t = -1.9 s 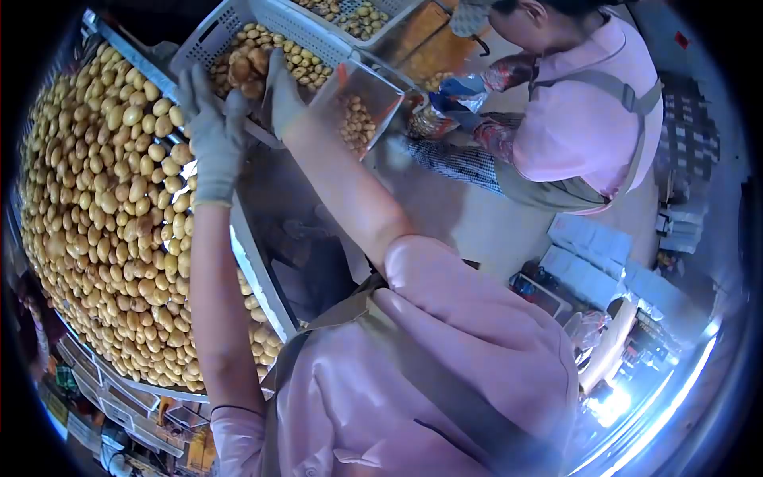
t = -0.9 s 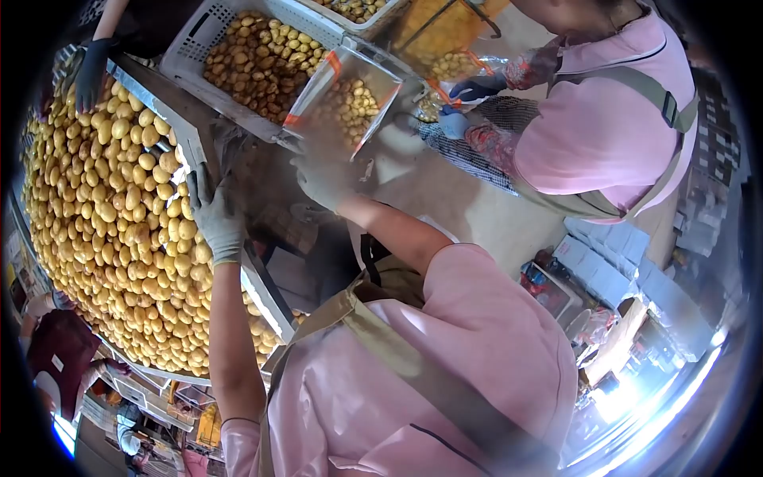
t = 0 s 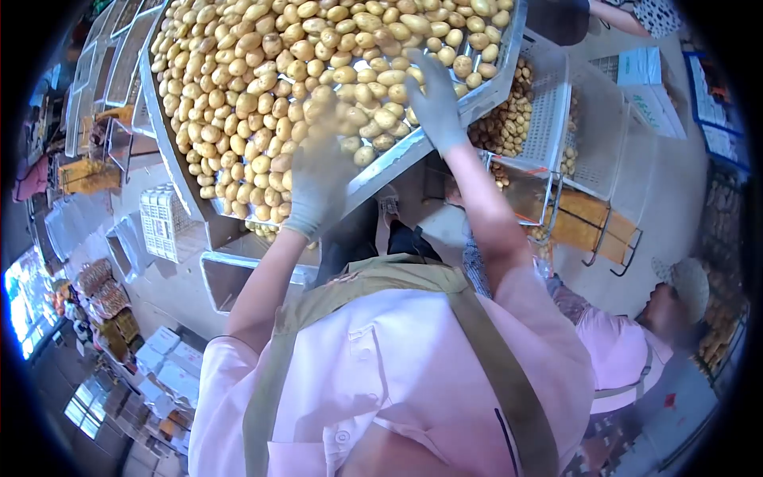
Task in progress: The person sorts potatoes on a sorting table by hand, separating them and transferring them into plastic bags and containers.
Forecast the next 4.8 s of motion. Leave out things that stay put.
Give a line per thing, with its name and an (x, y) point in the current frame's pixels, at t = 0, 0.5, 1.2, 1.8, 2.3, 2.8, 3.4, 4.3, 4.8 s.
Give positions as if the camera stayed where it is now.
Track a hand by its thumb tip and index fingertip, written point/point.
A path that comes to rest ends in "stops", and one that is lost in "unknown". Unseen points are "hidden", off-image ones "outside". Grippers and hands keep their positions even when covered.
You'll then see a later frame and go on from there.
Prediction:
large oval potato: hidden hidden hidden (396, 90) (411, 154) (479, 188) hidden hidden hidden
blemished potato: hidden hidden hidden (277, 53) (401, 112) (464, 162) hidden hidden hidden
left hand: (341, 181)/(351, 156) (314, 171)/(315, 146) (355, 62)/(350, 49) (278, 57)/(273, 36) (405, 133)/(409, 88) (389, 172)/(395, 163) (321, 174)/(328, 167) (283, 134)/(272, 125) (296, 245)/(279, 229)
right hand: (407, 80)/(411, 54) (356, 85)/(366, 47) (410, 78)/(400, 67) (413, 72)/(361, 57) (409, 120)/(402, 101) (467, 171)/(462, 157) (416, 86)/(424, 63) (313, 144)/(313, 113) (507, 132)/(512, 123)

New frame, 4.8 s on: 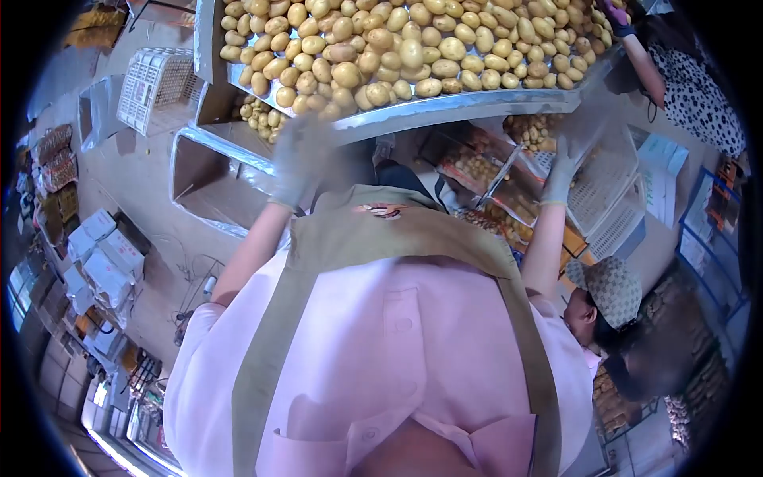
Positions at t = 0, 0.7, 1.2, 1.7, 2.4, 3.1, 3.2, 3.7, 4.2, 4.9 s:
plastic-lined cardboard box: (221, 182) (221, 182) (221, 182) (221, 182) (221, 182) (221, 182) (221, 182) (221, 182) (242, 192) (230, 176)
left hand: (323, 139)/(311, 116) (294, 126)/(270, 104) (230, 100)/(230, 93) (253, 106)/(245, 103) (210, 119)/(219, 108) (215, 108)/(222, 102) (211, 104)/(219, 96) (224, 199)/(211, 204) (254, 229)/(249, 230) (240, 235)/(238, 231)
right hand: (562, 136)/(565, 131) (373, 47)/(382, 10) (256, 30)/(239, 15) (293, 103)/(276, 85) (235, 36)/(237, 16) (275, 57)/(256, 43) (236, 12)/outside (380, 78)/(375, 40) (298, 89)/(282, 77) (350, 144)/(341, 151)

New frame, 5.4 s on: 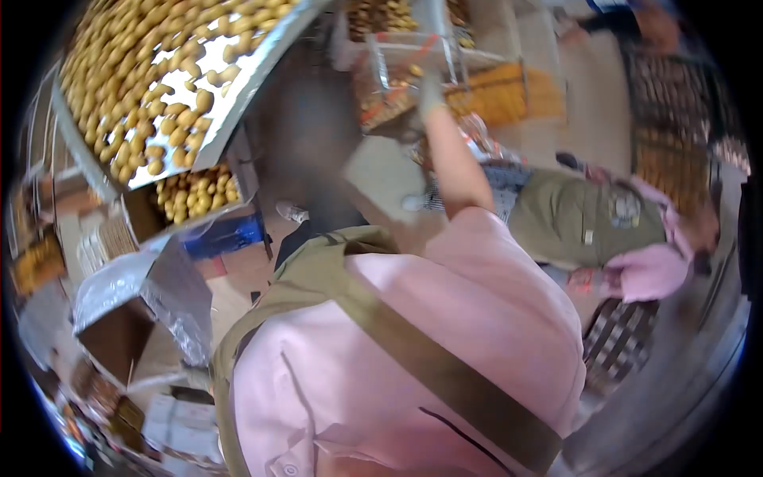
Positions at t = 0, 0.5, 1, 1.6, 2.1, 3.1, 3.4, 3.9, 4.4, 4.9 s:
plastic-lined cardboard box: (143, 312) (128, 347) (180, 356) (192, 358) (209, 351) (183, 379) (150, 351) (128, 228) (124, 225) (212, 196)
cardboard box of potatoes: (193, 194) (193, 194) (193, 194) (193, 194) (188, 196) (186, 227) (211, 247) (218, 268) (211, 263) (201, 264)
left hand: (183, 369)/(183, 366) (177, 386)/(176, 384) (231, 388)/(238, 386) (246, 379)/(250, 378) (255, 375)/(259, 371) (216, 405)/(221, 402) (138, 386)/(142, 385) (123, 276)/(126, 279) (121, 268)/(126, 273) (179, 206)/(174, 210)
right hand: (423, 62)/(419, 63) (230, 88)/(222, 65) (152, 166)/(136, 148) (172, 170)/(150, 172) (191, 238)/(189, 233) (199, 287)/(205, 280) (257, 299)/(259, 298) (255, 297)/(259, 294) (254, 291)/(258, 289) (248, 286)/(253, 283)

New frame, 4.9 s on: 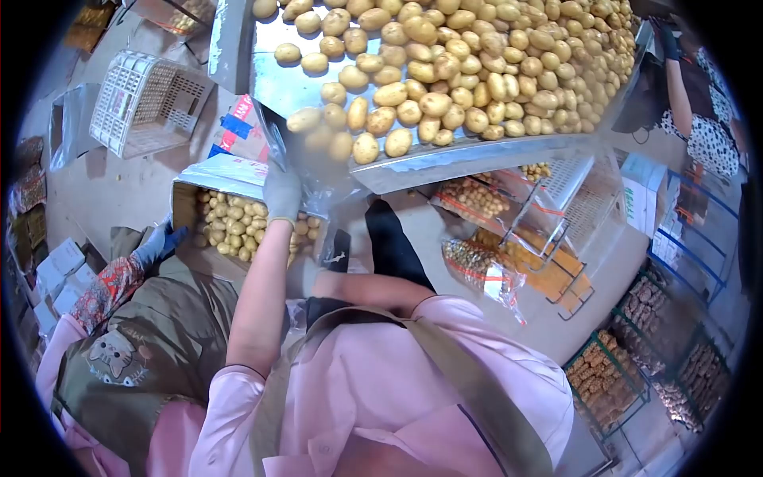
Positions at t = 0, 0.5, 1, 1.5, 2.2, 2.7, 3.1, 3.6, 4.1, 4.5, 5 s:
plastic-lined cardboard box: (308, 167) (295, 164) (278, 166) (259, 153) (259, 153) (259, 153) (259, 153) (268, 150) (262, 150) (252, 151) (252, 151)
cardboard box of potatoes: (248, 224) (211, 198) stops
large yellow potato: hidden hidden hidden hidden hidden hidden outside (503, 1) (458, 41) hidden hidden
left hand: (289, 164)/(273, 154) (322, 198)/(302, 186) (260, 193)/(252, 197) (289, 151)/(255, 148) (296, 97)/(267, 100) (292, 90)/(264, 95) (291, 89)/(262, 91) (354, 207)/(346, 186) (337, 219)/(336, 213) (293, 88)/(277, 73) (321, 56)/(296, 49)
right hand: (283, 286)/(288, 283) (319, 239)/(309, 227) (339, 255)/(326, 252) (437, 94)/(439, 48) outside outside outside (519, 9)/outside (438, 41)/(441, 31) (350, 3)/outside (459, 89)/(460, 52)

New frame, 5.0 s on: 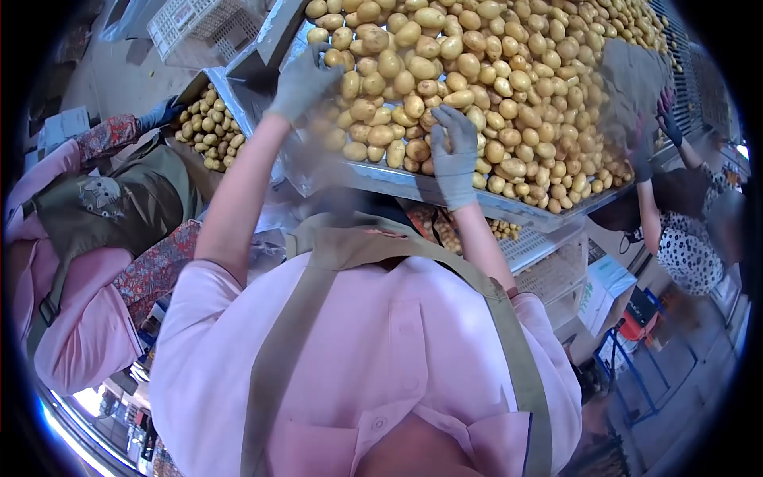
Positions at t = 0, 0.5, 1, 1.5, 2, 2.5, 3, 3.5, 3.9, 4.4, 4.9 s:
round blemished potato: hidden (462, 158) (523, 266) hidden hidden hidden hidden hidden hidden hidden hidden
small yellow potato: hidden hidden hidden hidden hidden (518, 210) (516, 233) (528, 231) (525, 290) (487, 273) hidden
small brownish potato: hidden hidden hidden hidden hidden (523, 188) (523, 215) (540, 206) (541, 281) (499, 252) hidden
oval spotted potato: hidden hidden hidden hidden hidden hidden (510, 207) (520, 196) (531, 226) hidden hidden
left hand: (342, 66)/(328, 52) (358, 82)/(359, 71) (372, 149)/(373, 143) (393, 146)/(392, 137) (425, 141)/(427, 135) (519, 158)/(519, 145) (501, 205)/(502, 183) (520, 205)/(516, 186) (535, 224)/(529, 226) (501, 238)/(481, 232) (425, 173)/(418, 200)
right hand: (431, 131)/(442, 103) (461, 159)/(458, 129) (538, 255)/(528, 251) (493, 118)/(521, 99) (539, 145)/(554, 140) (528, 195)/(531, 184) (517, 213)/(524, 202) (549, 213)/(539, 197) (552, 287)/(542, 270) (511, 257)/(501, 248) (486, 258)/(482, 259)

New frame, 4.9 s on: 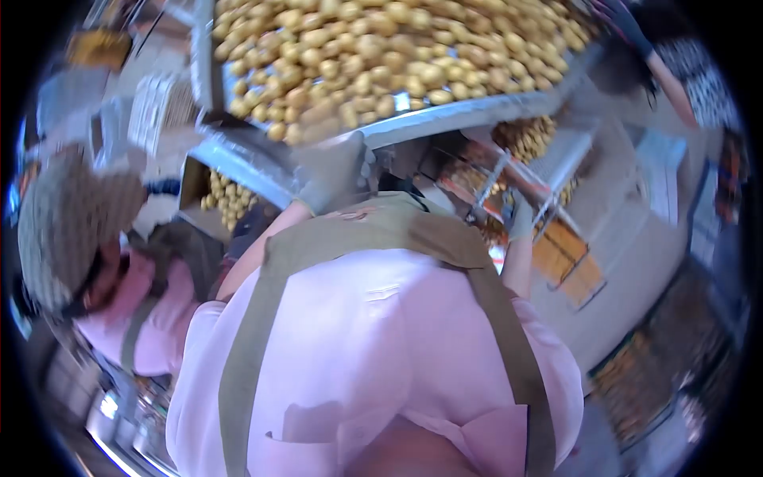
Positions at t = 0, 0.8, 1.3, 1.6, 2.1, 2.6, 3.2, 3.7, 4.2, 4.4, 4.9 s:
plastic-lined cardboard box: (250, 155) (250, 155) (250, 155) (250, 155) (250, 155) (250, 155) (263, 144) (258, 149) (257, 145) (227, 151) (227, 151)
left hand: (358, 130)/(369, 160) (244, 125)/(247, 116) (220, 133)/(224, 122) (217, 122)/(220, 118) (235, 129)/(233, 122) (242, 123)/(222, 119) (280, 166)/(279, 168) (272, 181)/(270, 179) (268, 178)/(261, 176) (236, 159)/(224, 152) (254, 83)/(258, 69)
right hand: (514, 186)/(510, 190) (356, 115)/(346, 73) (253, 69)/(243, 49) (245, 121)/(231, 106) (277, 118)/(253, 83) (269, 139)/(247, 124) (266, 129)/(248, 109) (298, 134)/(273, 112) (232, 95)/(226, 80) (286, 125)/(268, 114) (278, 122)/(259, 105)

